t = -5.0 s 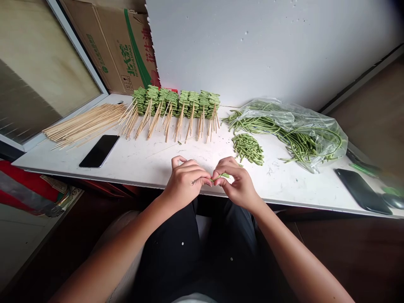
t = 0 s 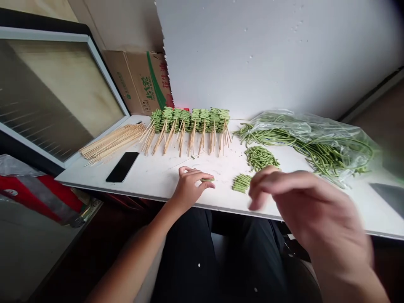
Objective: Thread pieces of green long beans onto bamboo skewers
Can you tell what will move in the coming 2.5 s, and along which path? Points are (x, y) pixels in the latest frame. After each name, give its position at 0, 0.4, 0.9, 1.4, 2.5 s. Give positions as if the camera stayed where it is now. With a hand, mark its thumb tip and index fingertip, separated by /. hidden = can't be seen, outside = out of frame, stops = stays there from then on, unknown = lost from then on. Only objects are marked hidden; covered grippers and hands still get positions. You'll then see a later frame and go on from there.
short green bean piece: (207, 179) (212, 185) (217, 187) (222, 190) (221, 191)
left hand: (216, 182)/(214, 180) (220, 187)/(222, 172) (222, 187)/(218, 183) (223, 189)/(222, 191) (221, 188)/(222, 195)
right hand: (279, 276)/(264, 256) (220, 188)/(219, 188) (225, 191)/(222, 188) (228, 191)/(224, 190) (230, 191)/(224, 192)

